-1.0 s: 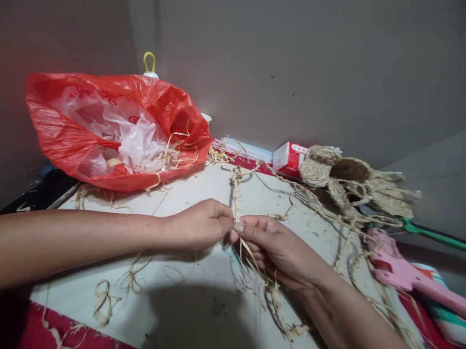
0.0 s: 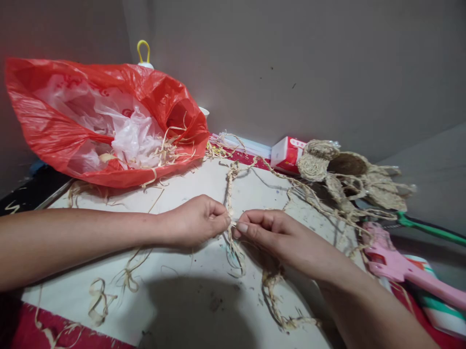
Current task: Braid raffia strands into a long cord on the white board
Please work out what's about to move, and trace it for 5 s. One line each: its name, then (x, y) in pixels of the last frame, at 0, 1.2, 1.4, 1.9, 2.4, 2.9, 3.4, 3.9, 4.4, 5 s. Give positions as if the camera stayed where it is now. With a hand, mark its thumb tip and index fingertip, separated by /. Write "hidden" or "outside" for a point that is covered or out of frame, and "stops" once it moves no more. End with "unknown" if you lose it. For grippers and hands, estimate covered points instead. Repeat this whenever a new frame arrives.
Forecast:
long curly raffia strand: (128, 272) (128, 272) (128, 272) (128, 272) (128, 272) (128, 272) (128, 272) (128, 272) (128, 272) (140, 259)
left hand: (232, 224)/(221, 238) (240, 219)/(225, 235) (239, 218)/(227, 234) (239, 223)/(233, 242) (234, 218)/(233, 235) (232, 217)/(222, 225) (230, 214)/(222, 224) (184, 187)/(183, 192) (166, 200)/(158, 202) (170, 194)/(179, 191)
right hand: (234, 224)/(240, 241) (247, 227)/(251, 252) (237, 205)/(238, 225) (229, 211)/(242, 243) (234, 216)/(244, 237) (229, 216)/(241, 238) (228, 212)/(243, 234) (231, 213)/(248, 237) (226, 216)/(243, 240) (225, 217)/(241, 240)

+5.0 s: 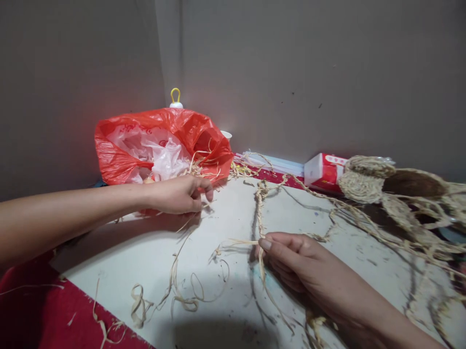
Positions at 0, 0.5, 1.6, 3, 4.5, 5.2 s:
long curly raffia strand: (175, 269) (175, 273) (185, 274) (211, 226) (204, 220) (218, 238)
thin straight raffia strand: hidden hidden (179, 238) (193, 236) stops
left hand: (200, 211)/(208, 208) (196, 207)/(204, 203) (197, 225)/(198, 228) (182, 192)/(178, 197) (178, 222)/(170, 228) (239, 227)/(212, 223)

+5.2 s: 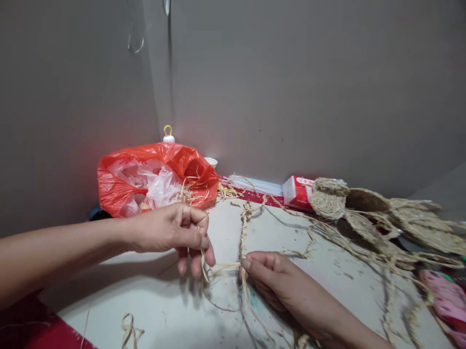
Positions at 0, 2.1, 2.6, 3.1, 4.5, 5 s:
long curly raffia strand: (204, 258) (208, 279) (208, 279) hidden (211, 286) (215, 297)
right hand: (234, 258)/(254, 285) (236, 261)/(249, 284) (237, 264)/(252, 285) (238, 261)/(249, 285) (235, 261)/(256, 284) (235, 259)/(244, 284)

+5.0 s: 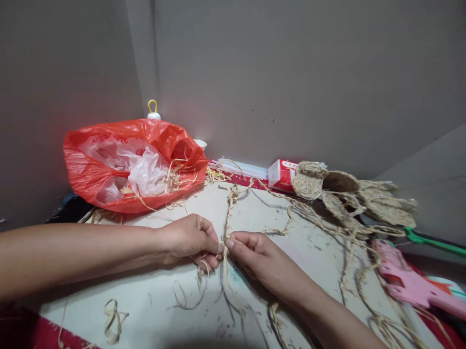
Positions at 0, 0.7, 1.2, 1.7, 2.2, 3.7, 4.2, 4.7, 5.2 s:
long curly raffia strand: (200, 277) (194, 269) (196, 267) (195, 269) (200, 274) (196, 286) (196, 286) (198, 285) (199, 283)
left hand: (242, 256)/(220, 246) (222, 225)/(215, 247) (215, 212)/(218, 221) (216, 229)/(211, 225) (231, 241)/(217, 250) unknown
right hand: (222, 240)/(229, 263) (221, 239)/(231, 262) (221, 238)/(238, 261) (221, 238)/(236, 260) (220, 240)/(235, 260) (220, 240)/(235, 262) (220, 239)/(236, 261) (221, 238)/(233, 261) (221, 237)/(230, 262)

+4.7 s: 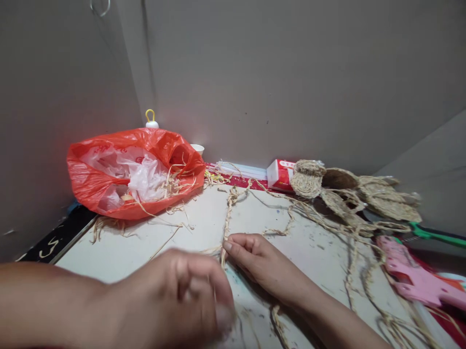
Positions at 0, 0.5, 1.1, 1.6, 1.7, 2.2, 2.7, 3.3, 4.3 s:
left hand: (232, 277)/(225, 293) (230, 244)/(219, 248) (230, 250)/(217, 241) (220, 250)/(220, 248) (219, 248)/(220, 247) (222, 247)/(222, 251) (223, 247)/(222, 248) (219, 251)/(227, 258) (221, 235)/(224, 230)
right hand: (219, 241)/(233, 263) (219, 240)/(230, 264) (219, 241)/(232, 264) (216, 249)/(234, 267) (216, 250)/(233, 268) (227, 243)/(227, 268) (219, 246)/(229, 267) (221, 242)/(238, 267) (220, 237)/(225, 255)

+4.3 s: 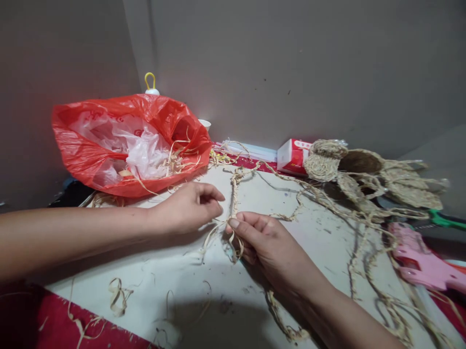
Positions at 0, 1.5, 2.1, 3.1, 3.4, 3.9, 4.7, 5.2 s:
left hand: (226, 214)/(229, 209) (232, 233)/(218, 237) (237, 228)/(222, 234) (241, 232)/(229, 243) (243, 225)/(231, 243) (239, 225)/(227, 238) (244, 228)/(231, 247) (238, 233)/(230, 245)
right hand: (226, 216)/(230, 234) (230, 231)/(247, 253) (236, 253)/(229, 259) (224, 221)/(235, 247) (232, 221)/(237, 247) (257, 216)/(273, 232) (224, 233)/(232, 249) (237, 234)/(251, 251)

